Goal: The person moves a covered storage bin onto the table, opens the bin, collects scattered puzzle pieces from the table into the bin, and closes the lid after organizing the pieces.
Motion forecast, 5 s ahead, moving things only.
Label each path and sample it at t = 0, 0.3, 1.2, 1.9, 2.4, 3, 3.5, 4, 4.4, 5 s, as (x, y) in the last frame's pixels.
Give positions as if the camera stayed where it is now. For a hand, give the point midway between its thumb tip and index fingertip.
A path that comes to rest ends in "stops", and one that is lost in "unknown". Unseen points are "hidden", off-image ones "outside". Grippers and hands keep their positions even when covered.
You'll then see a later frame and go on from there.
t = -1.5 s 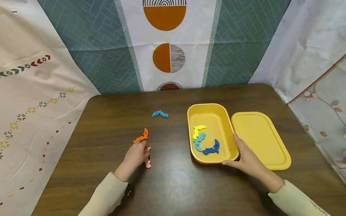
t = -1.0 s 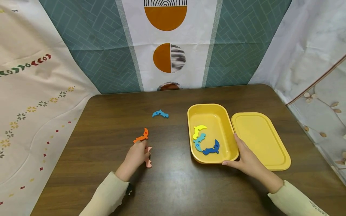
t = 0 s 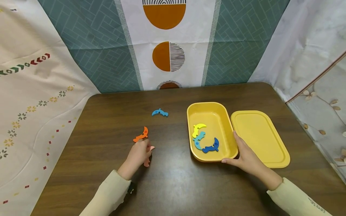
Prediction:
pink curved puzzle piece: (148, 156) (147, 156) (148, 156) (153, 154) (157, 154) (165, 148) (168, 143) (172, 138) (177, 135) (189, 129)
left hand: (149, 151) (149, 151) (150, 152) (155, 151) (158, 151) (166, 146) (171, 141) (176, 136) (181, 132) (191, 127)

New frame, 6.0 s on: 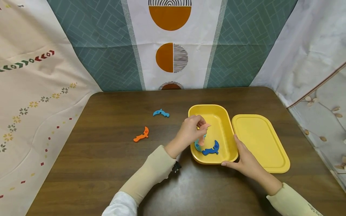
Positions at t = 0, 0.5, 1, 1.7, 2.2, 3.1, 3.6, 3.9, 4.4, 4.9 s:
pink curved puzzle piece: (202, 131) (206, 132) (208, 133) (210, 135) (213, 135) (210, 140) stops
left hand: (205, 128) (209, 129) (211, 130) (213, 132) (213, 133) (213, 131) (213, 130) (213, 126) (207, 119) (195, 112)

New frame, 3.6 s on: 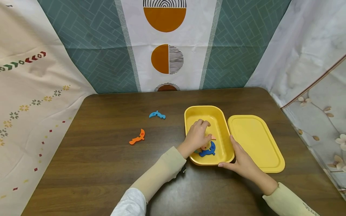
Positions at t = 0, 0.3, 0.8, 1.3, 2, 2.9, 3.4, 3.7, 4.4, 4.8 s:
left hand: (210, 131) (209, 128) (203, 120) (192, 114) (177, 108) (162, 111) (159, 115) (158, 116) (156, 118) (155, 118)

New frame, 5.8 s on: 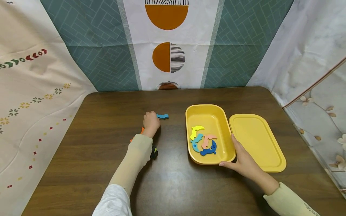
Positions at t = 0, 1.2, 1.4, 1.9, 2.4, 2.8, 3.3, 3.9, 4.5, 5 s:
sky blue curved puzzle piece: (159, 116) (169, 112) (171, 111) (179, 112) (188, 113) (194, 116) (201, 119) (207, 124) (213, 126) (215, 127)
left hand: (155, 117) (165, 114) (168, 113) (176, 113) (184, 113) (191, 115) (196, 117) (204, 121) (209, 125) (210, 127)

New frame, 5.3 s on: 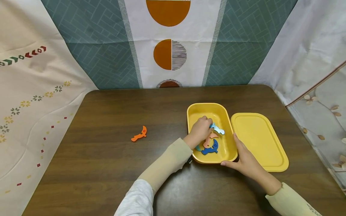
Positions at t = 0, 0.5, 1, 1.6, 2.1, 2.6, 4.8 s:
left hand: (211, 127) (210, 127) (212, 124) (207, 117) (191, 113) (178, 115) (141, 136)

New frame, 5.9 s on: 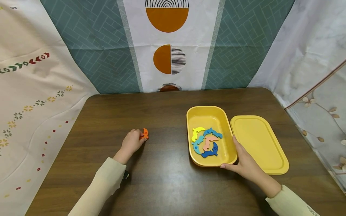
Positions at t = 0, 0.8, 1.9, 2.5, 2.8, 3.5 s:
orange curved puzzle piece: (143, 136) (153, 134) (174, 129) (188, 130) (196, 132) (204, 136)
left hand: (142, 139) (151, 136) (173, 131) (188, 133) (196, 135) (204, 139)

